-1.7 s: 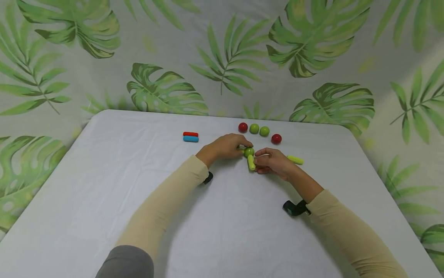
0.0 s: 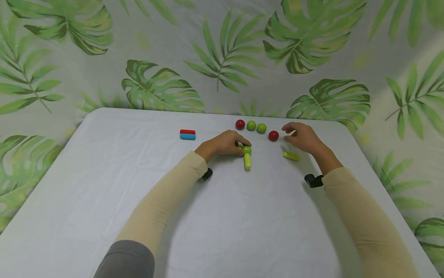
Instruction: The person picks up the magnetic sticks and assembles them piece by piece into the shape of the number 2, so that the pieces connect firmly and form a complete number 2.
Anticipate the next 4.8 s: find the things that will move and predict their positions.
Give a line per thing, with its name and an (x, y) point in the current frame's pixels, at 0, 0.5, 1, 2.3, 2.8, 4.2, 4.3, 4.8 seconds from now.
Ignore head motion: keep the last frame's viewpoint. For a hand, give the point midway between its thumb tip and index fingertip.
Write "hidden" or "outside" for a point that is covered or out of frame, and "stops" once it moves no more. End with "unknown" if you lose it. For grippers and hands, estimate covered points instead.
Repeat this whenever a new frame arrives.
red magnetic ball: (273, 136) (273, 136) (275, 136) (266, 177) (256, 177) (250, 174) stops
right hand: (285, 134) (275, 134) (276, 135) (268, 176) (259, 177) (254, 175) (254, 175) (252, 171)

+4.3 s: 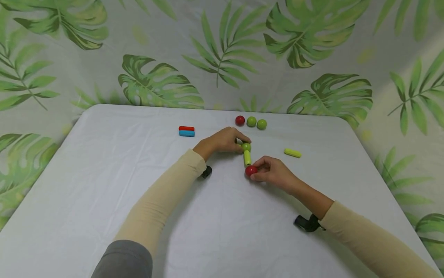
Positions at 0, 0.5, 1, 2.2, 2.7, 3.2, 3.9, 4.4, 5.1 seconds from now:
light blue magnetic stick: (187, 134) (187, 134) (187, 134) hidden (188, 134) (188, 135) (187, 140) (186, 146) (190, 167)
left hand: (250, 148) (251, 147) (238, 142) (211, 134) (190, 134) (191, 136) (191, 141) (189, 148) (193, 168)

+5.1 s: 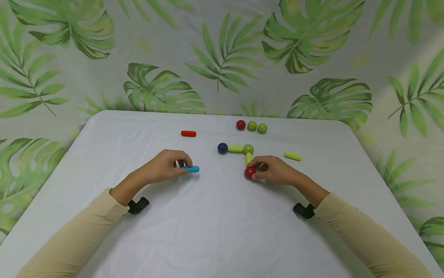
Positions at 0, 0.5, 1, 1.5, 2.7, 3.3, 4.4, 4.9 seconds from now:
light blue magnetic stick: (191, 169) (201, 167) (222, 169) (229, 168) (236, 170) stops
left hand: (194, 170) (205, 169) (224, 169) (231, 168) (239, 170) (240, 171) (239, 126) (243, 124)

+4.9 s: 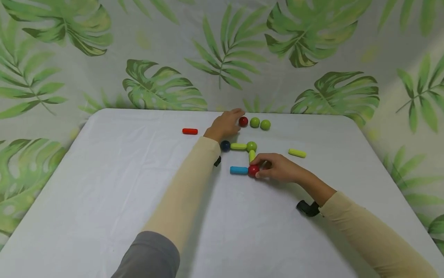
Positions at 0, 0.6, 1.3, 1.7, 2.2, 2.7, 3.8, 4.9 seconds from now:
red magnetic ball: (243, 122) (238, 126) (236, 126) (228, 125) (213, 156) (197, 169) (208, 173) (220, 170)
left hand: (245, 121) (243, 126) (240, 126) (233, 126) (218, 156) (203, 170) (213, 173) (225, 169)

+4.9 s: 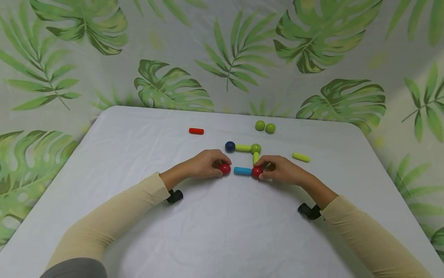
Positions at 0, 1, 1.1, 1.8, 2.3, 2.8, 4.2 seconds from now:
left hand: (230, 169) (232, 168) (232, 167) (233, 168) (231, 166) (217, 161) (202, 129)
right hand: (260, 171) (259, 171) (259, 171) (259, 171) (263, 166) (240, 161) (229, 168)

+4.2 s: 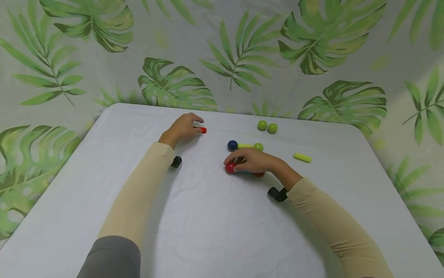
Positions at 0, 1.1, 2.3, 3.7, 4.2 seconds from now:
red magnetic stick: (201, 130) (195, 138) (214, 184) (224, 180) (226, 179)
left hand: (205, 127) (199, 139) (220, 181) (229, 175) (230, 175)

